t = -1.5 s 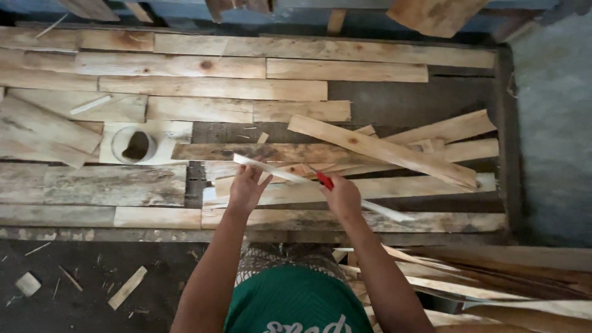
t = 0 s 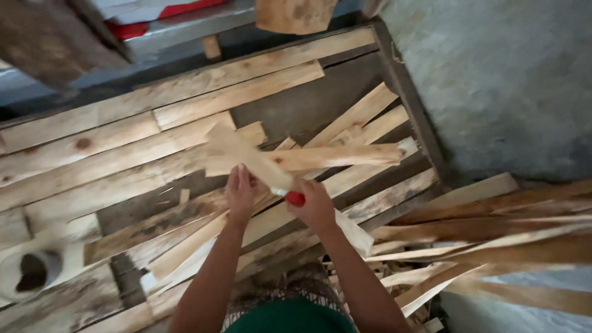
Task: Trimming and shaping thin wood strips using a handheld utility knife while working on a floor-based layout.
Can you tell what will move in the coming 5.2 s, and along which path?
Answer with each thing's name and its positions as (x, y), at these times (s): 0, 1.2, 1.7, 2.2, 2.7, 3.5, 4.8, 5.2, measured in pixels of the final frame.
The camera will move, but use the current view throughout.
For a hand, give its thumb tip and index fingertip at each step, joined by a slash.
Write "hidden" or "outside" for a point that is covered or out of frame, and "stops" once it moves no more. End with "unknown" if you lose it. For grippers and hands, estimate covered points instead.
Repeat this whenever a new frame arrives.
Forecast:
red utility knife: (292, 197) (386, 122) (386, 127) (402, 135) (393, 124) (394, 113) (401, 118) (411, 146)
pale straight wood strip: (289, 188) (392, 111) (397, 113) (413, 126) (410, 109) (417, 95) (422, 89) (426, 86)
wood strip with dark knot: (305, 159) (305, 159) (269, 185) (256, 200) stops
wide pinkish wood strip: (342, 128) (318, 142) (307, 149) (305, 146) (307, 145) (314, 151) stops
narrow tan wood strip: (370, 134) (341, 154) (332, 159) (331, 156) (336, 154) (332, 166) stops
long wood strip with whitish end: (328, 188) (328, 188) (328, 188) (311, 199) (302, 209) stops
left hand: (246, 167)/(252, 173) (336, 144)/(333, 125) (337, 152)/(321, 124) (340, 149)/(331, 126) (359, 129)/(350, 109) (383, 108)/(386, 91) (381, 99)/(386, 85) (402, 111)/(395, 83)
right hand: (287, 204)/(298, 178) (372, 131)/(388, 122) (373, 137)/(391, 127) (387, 140)/(405, 135) (383, 128)/(399, 121) (391, 119)/(405, 106) (401, 123)/(409, 119) (404, 146)/(412, 148)

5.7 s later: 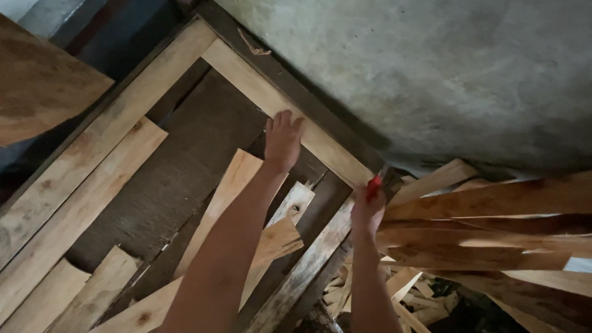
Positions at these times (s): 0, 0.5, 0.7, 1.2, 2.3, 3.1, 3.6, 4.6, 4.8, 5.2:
red utility knife: (374, 186) (392, 191) (389, 189) (370, 187) (370, 179) (365, 177) (361, 174) (359, 173) (359, 173) (354, 178)
pale straight wood strip: (289, 115) (311, 95) stops
left hand: (301, 134)/(302, 117) (339, 151)/(312, 118) (337, 147)/(321, 119) (354, 155)/(324, 118) (356, 155)/(325, 117) (354, 153)/(322, 114) (350, 151)/(339, 125) (355, 162)/(340, 129) (356, 160)/(339, 128) (354, 160)/(335, 124)
right hand: (362, 185)/(372, 185) (386, 193)/(379, 194) (381, 194)/(380, 192) (364, 195)/(382, 178) (364, 186)/(382, 167) (359, 185)/(378, 163) (355, 180)/(373, 161) (355, 178)/(372, 160) (355, 178)/(372, 159) (348, 181)/(368, 165)

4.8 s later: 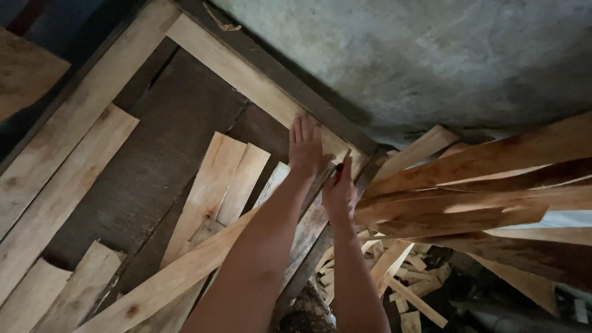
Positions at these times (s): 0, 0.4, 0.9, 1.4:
red utility knife: (339, 170) (333, 177) (326, 186) (339, 176)
right hand: (334, 175)/(352, 154) (327, 180)/(347, 161) (318, 196)/(340, 172) (333, 181)/(350, 159)

